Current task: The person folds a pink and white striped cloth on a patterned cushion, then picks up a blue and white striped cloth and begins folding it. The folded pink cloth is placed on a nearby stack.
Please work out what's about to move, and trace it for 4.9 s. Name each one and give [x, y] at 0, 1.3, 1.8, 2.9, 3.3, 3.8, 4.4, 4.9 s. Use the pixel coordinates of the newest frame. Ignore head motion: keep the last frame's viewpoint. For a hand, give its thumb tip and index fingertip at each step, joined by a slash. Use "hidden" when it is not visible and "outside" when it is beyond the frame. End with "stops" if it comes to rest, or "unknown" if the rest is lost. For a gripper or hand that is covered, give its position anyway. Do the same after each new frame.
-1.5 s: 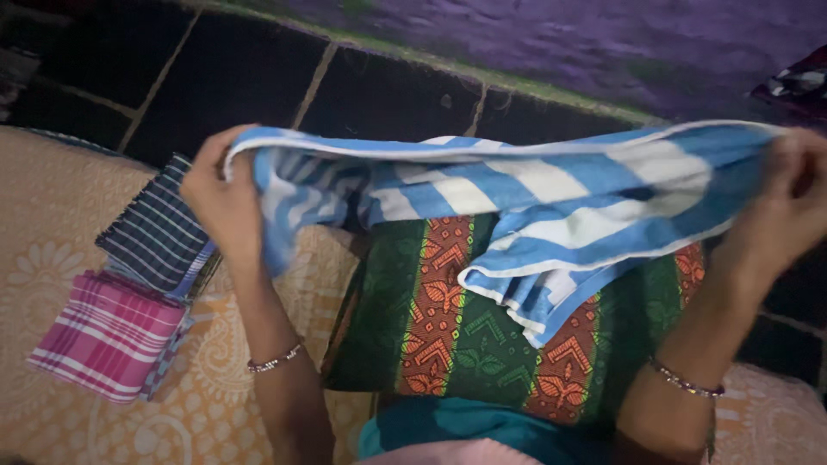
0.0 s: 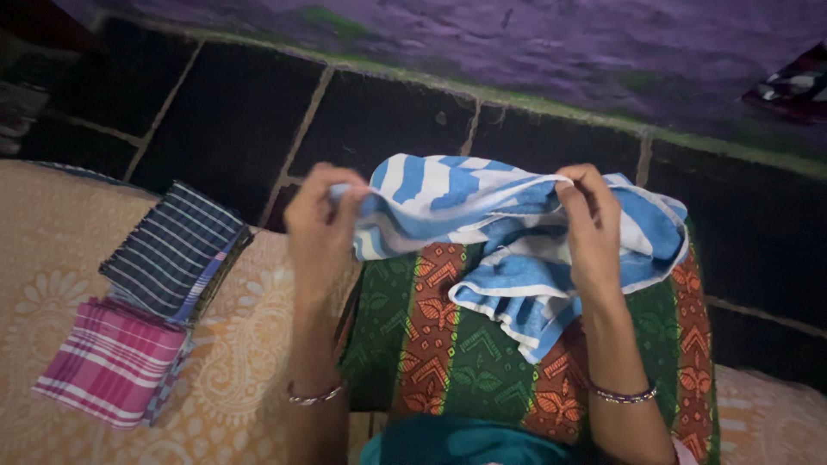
blue and white striped towel: [517, 232] [523, 231] [529, 226] [533, 230] [533, 225] [545, 226] [566, 232] [556, 236]
left hand: [364, 188]/[362, 186] [509, 176]/[516, 153] [550, 222]/[534, 187] [539, 205]/[502, 176] [543, 207]/[501, 174] [571, 253]/[546, 190] [578, 245]/[549, 182] [565, 251]/[568, 198]
right hand: [558, 187]/[551, 189] [541, 207]/[535, 198] [542, 210]/[556, 201] [522, 224]/[522, 205] [527, 212]/[520, 202] [555, 213]/[563, 200] [573, 221]/[564, 207] [566, 223]/[576, 214]

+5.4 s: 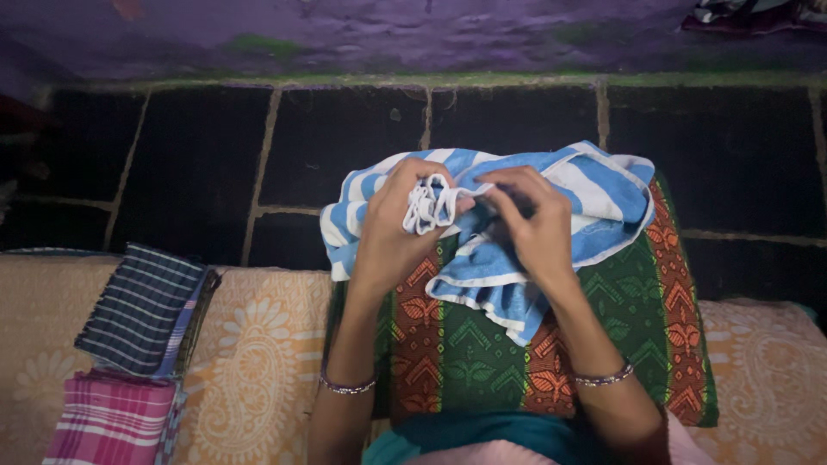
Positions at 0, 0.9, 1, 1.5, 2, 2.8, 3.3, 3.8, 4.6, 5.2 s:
blue and white striped towel: [485, 226] [494, 229] [495, 231] [493, 226] [492, 227] [492, 218] [492, 220] [500, 215] stops
left hand: [473, 207]/[444, 185] [495, 230]/[470, 192] [502, 235]/[479, 194] [502, 234]/[477, 182] [510, 243]/[496, 189] [501, 228]/[490, 179] [509, 234]/[507, 188] [507, 229]/[502, 192] [494, 221]/[491, 189] [491, 223]/[484, 193]
right hand: [492, 191]/[485, 179] [527, 192]/[519, 175] [522, 192]/[514, 176] [503, 198]/[519, 181] [517, 192]/[516, 184] [557, 194]/[557, 180] [506, 201]/[527, 193] [563, 202]/[569, 189] [562, 214]/[575, 193] [564, 197]/[559, 176]

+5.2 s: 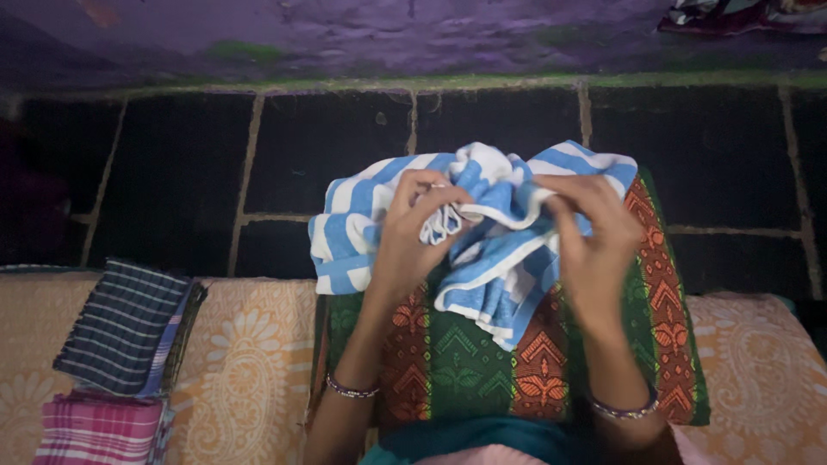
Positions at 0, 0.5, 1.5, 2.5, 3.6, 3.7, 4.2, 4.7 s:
blue and white striped towel: [483, 222] [480, 226] [480, 219] [477, 220] [473, 209] [474, 210] [473, 203] [467, 208]
left hand: [476, 228]/[468, 198] [485, 238]/[487, 197] [474, 242]/[483, 196] [476, 247]/[483, 209] [464, 223]/[461, 198] [461, 219]/[458, 195] [457, 223]/[452, 197] [466, 228]/[463, 191]
right hand: [546, 200]/[541, 179] [493, 209]/[506, 199] [498, 220]/[492, 204] [490, 201]/[497, 186] [527, 209]/[523, 190] [541, 204]/[538, 183] [569, 168]/[565, 148] [483, 195]/[481, 174]

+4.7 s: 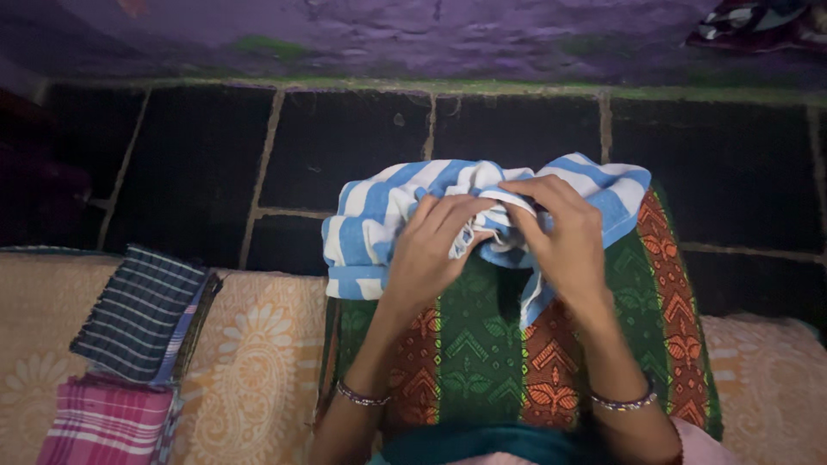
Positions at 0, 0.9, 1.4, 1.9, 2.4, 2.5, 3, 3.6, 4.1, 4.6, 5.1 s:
blue and white striped towel: [491, 217] [484, 222] [486, 212] [471, 224] [455, 227] [456, 230] [456, 232] [456, 231] [451, 231] [444, 220] [450, 209]
left hand: [489, 237]/[490, 200] [486, 252]/[487, 215] [482, 246]/[472, 223] [439, 245]/[453, 223] [428, 252]/[428, 232] [434, 253]/[434, 225] [444, 243]/[452, 229] [458, 247]/[463, 219] [447, 216]/[447, 203] [399, 164]/[390, 146] [427, 139]/[402, 119]
right hand: [509, 206]/[507, 185] [504, 224]/[493, 205] [570, 218]/[567, 197] [485, 196]/[463, 187] [478, 256]/[464, 251] [483, 275]/[473, 267] [478, 242]/[469, 233] [468, 235]/[475, 219] [470, 214]/[489, 202] [469, 257]/[486, 227] [466, 259]/[497, 250]

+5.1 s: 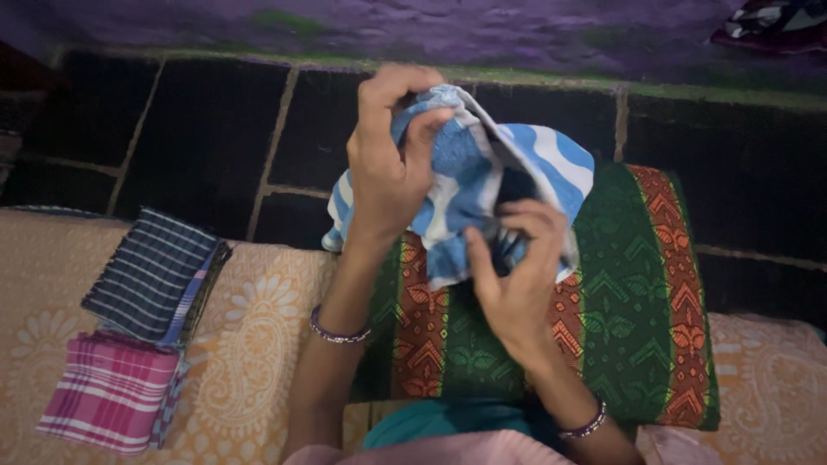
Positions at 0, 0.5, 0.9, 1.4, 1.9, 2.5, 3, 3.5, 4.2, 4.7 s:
blue and white striped towel: [465, 181] [469, 184] [469, 192] [470, 197] [476, 209] [472, 202] [475, 202] [455, 172] [375, 153] [507, 182]
left hand: [446, 107]/[423, 86] [437, 109]/[412, 92] [443, 130]/[412, 106] [435, 131]/[431, 113] [521, 205]/[513, 147] [507, 154]/[473, 124] [485, 145]/[453, 118] [403, 95]/[358, 85] [244, 70]/[195, 94] [373, 213]/[340, 195]
right hand: [477, 235]/[510, 225] [523, 180]/[524, 171] [530, 163]/[541, 135] [523, 171]/[528, 162] [529, 176]/[532, 163] [545, 151]/[547, 141] [520, 200]/[536, 167] [531, 181]/[547, 133] [531, 118]/[526, 102] [693, 113]/[684, 112]

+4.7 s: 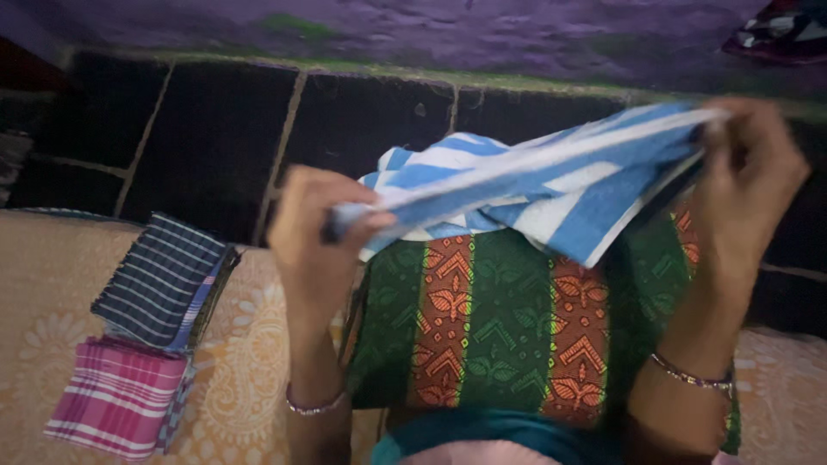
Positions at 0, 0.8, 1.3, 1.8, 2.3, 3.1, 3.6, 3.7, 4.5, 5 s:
blue and white striped towel: [530, 187] [506, 189] stops
left hand: [397, 214]/[365, 196] [475, 266]/[466, 214] [451, 232]/[461, 202] [451, 241]/[463, 209] [472, 252]/[458, 224] [448, 234]/[432, 211] [449, 242]/[443, 216] [448, 242]/[441, 215] [507, 258]/[492, 216] [479, 236]/[479, 216]
right hand: [717, 123]/[707, 122] [489, 255]/[489, 234] [476, 247]/[484, 231] [475, 253]/[483, 236] [481, 250]/[486, 238] [491, 251]/[499, 239] [500, 243]/[498, 231] [506, 240]/[505, 228] [511, 231]/[533, 222] [523, 240]/[535, 225]

